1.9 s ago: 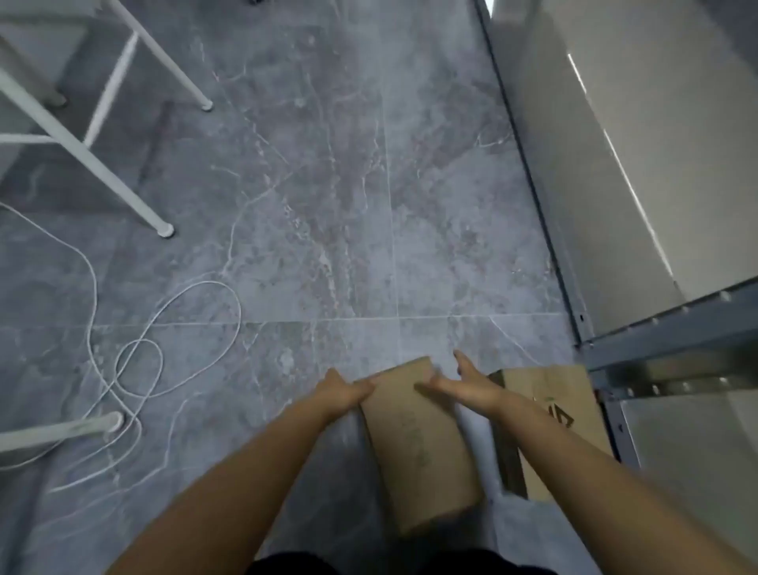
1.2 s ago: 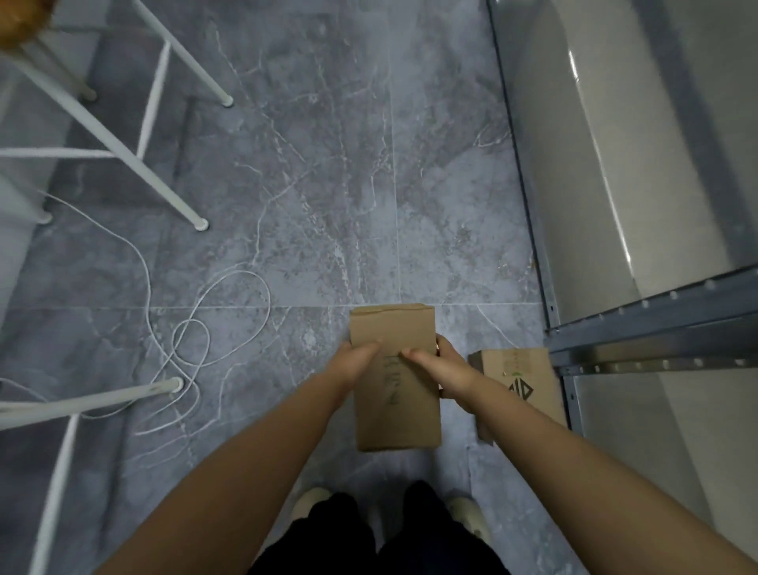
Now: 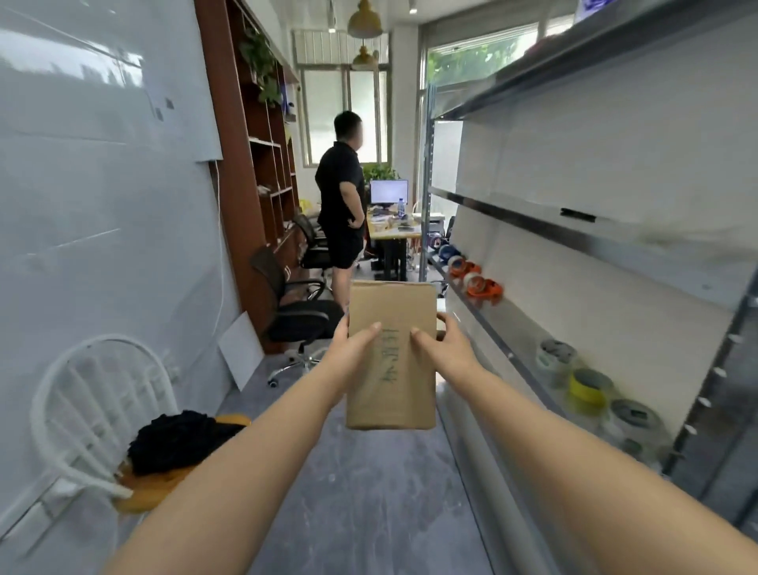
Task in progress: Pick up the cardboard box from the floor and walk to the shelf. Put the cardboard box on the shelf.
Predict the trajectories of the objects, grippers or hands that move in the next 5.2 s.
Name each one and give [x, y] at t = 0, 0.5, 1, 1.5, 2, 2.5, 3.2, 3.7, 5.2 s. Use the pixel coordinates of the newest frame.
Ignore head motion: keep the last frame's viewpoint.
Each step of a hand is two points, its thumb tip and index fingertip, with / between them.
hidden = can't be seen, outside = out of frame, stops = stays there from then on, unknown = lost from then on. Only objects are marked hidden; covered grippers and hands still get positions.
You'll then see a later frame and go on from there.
cardboard box with barcode label and pink note: [392, 356] [408, 290] [417, 286] [426, 266] [434, 252] [451, 278] [536, 306] outside hidden
left hand: [380, 323]/[372, 312] [372, 271]/[320, 272] [397, 264]/[385, 286] [376, 265]/[388, 292] [373, 255]/[390, 265] [399, 271]/[429, 282] [475, 257]/[520, 285] [756, 337]/outside unknown
right hand: [411, 328]/[428, 313] [434, 263]/[452, 252] [404, 273]/[476, 227] [473, 244]/[443, 261] [479, 237]/[457, 258] [493, 278]/[478, 271] [624, 280]/[559, 296] outside unknown

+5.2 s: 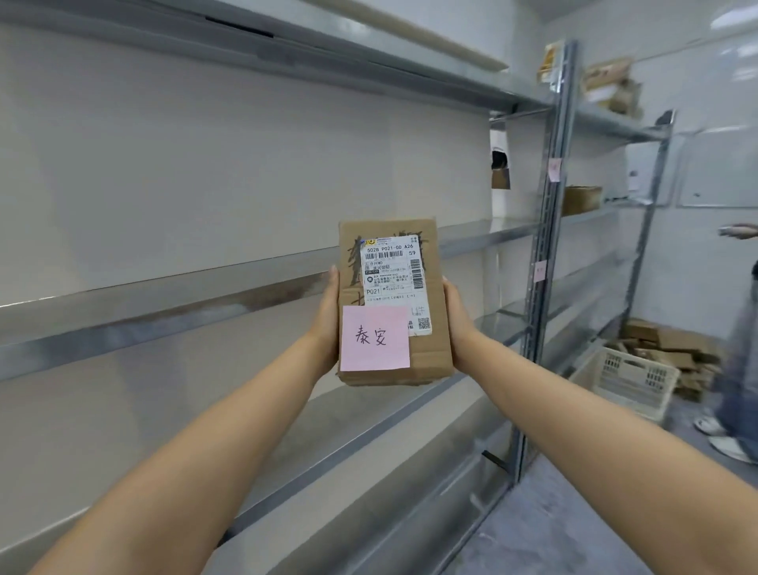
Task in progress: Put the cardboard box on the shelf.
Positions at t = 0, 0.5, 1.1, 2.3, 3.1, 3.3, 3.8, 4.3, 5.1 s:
cardboard box with barcode label and pink note: [393, 301] [508, 305] [603, 282] [576, 285] [517, 303] [508, 299] [499, 304] [495, 312] [495, 313]
left hand: [338, 269]/[385, 290] [473, 265]/[496, 287] [565, 252]/[596, 270] [549, 269]/[572, 279] [517, 286]/[501, 305] [503, 291]/[488, 304] [492, 294]/[466, 307] [491, 307]/[489, 315] [495, 305]/[484, 315]
right hand: [433, 279]/[407, 297] [545, 291]/[526, 302] [640, 269]/[613, 278] [591, 276]/[586, 282] [559, 299]/[546, 310] [544, 297]/[529, 310] [521, 293]/[520, 301] [510, 288]/[506, 299] [512, 288]/[502, 292]

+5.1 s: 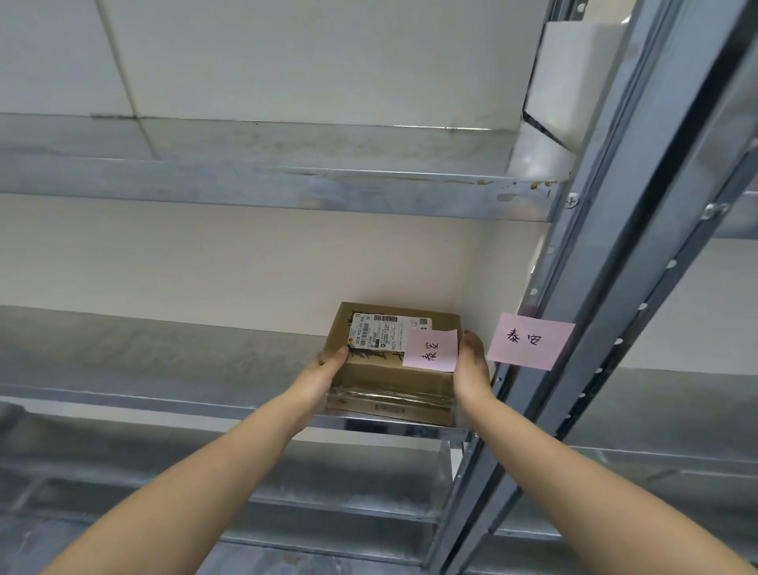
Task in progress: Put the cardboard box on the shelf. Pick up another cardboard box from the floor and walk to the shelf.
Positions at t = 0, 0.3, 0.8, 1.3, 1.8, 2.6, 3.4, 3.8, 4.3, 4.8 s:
left hand: [347, 345]/[344, 349] [331, 310]/[305, 303] [204, 351]/[162, 326] outside outside outside outside outside outside outside
right hand: [469, 336]/[462, 330] [442, 298]/[446, 285] [283, 327]/[294, 292] [40, 452]/[53, 396] outside outside outside outside outside outside

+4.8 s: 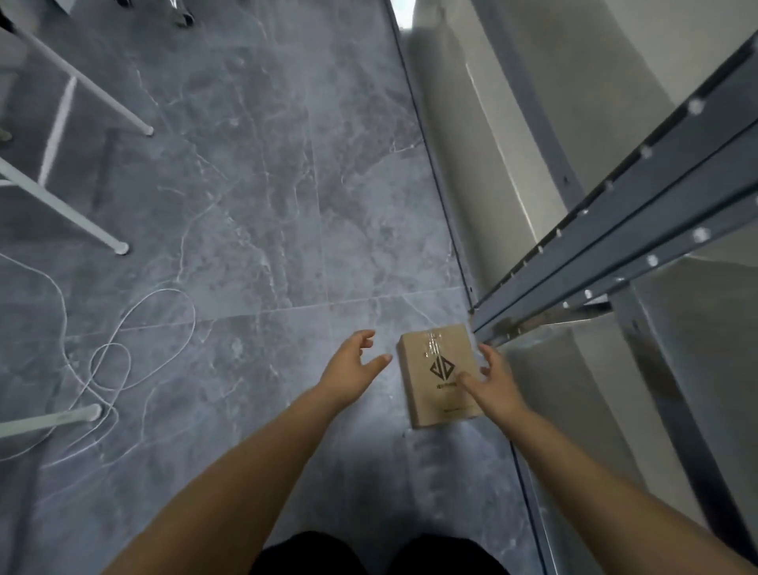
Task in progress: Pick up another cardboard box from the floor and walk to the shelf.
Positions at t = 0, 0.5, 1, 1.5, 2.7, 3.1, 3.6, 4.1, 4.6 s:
cardboard box with black diamond logo and 7786 label: [441, 375] [438, 375] [405, 330] hidden hidden hidden hidden hidden hidden
left hand: [391, 352]/[372, 331] [428, 390]/[418, 378] [361, 348]/[363, 330] unknown
right hand: [457, 375]/[478, 350] [447, 401]/[467, 389] [434, 390]/[452, 347] unknown

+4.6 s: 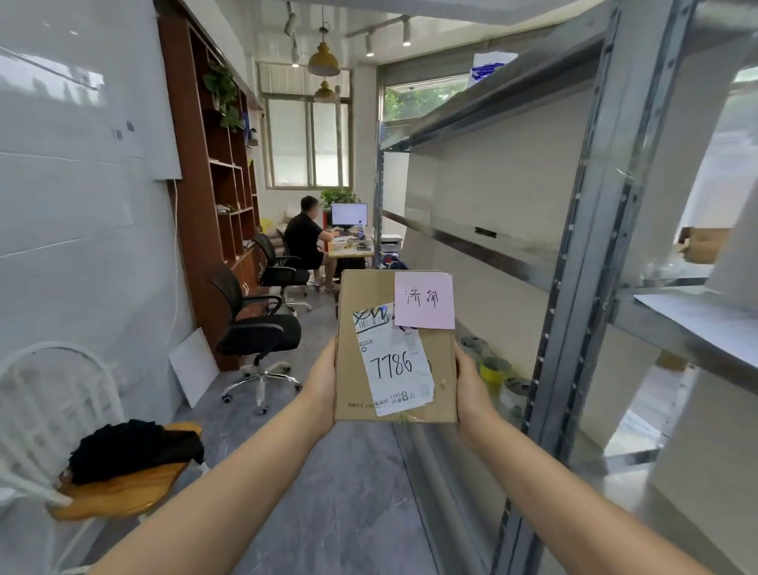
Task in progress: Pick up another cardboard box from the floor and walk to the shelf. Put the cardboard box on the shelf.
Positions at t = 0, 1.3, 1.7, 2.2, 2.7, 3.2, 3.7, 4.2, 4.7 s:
cardboard box with black diamond logo and 7786 label: [396, 346] outside hidden hidden hidden hidden hidden hidden hidden
left hand: [350, 329]/[381, 337] [691, 536]/outside unknown

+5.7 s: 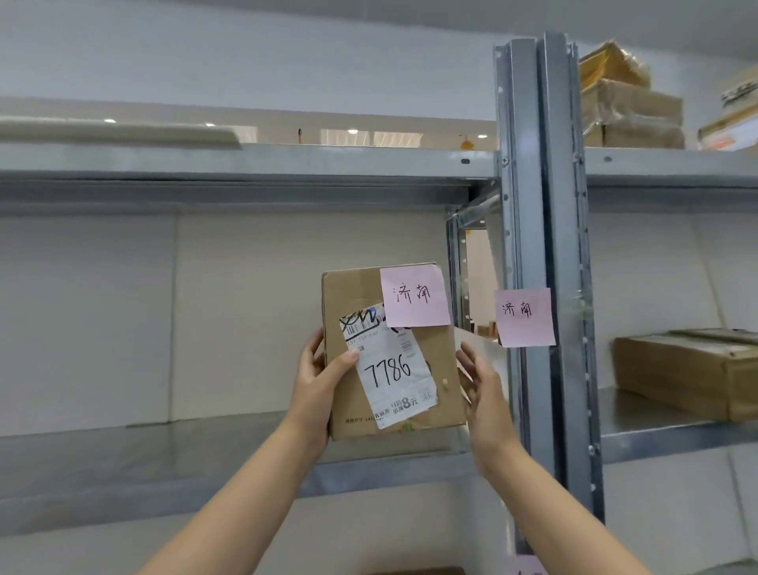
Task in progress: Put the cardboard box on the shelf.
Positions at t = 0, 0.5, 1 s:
cardboard box with black diamond logo and 7786 label: [392, 351] [387, 349] [403, 383]
left hand: [358, 351]/[335, 329] [355, 345]/[287, 317] [354, 365]/[366, 363]
right hand: [470, 351]/[452, 337] [419, 376]/[431, 351] [467, 341]/[438, 351]

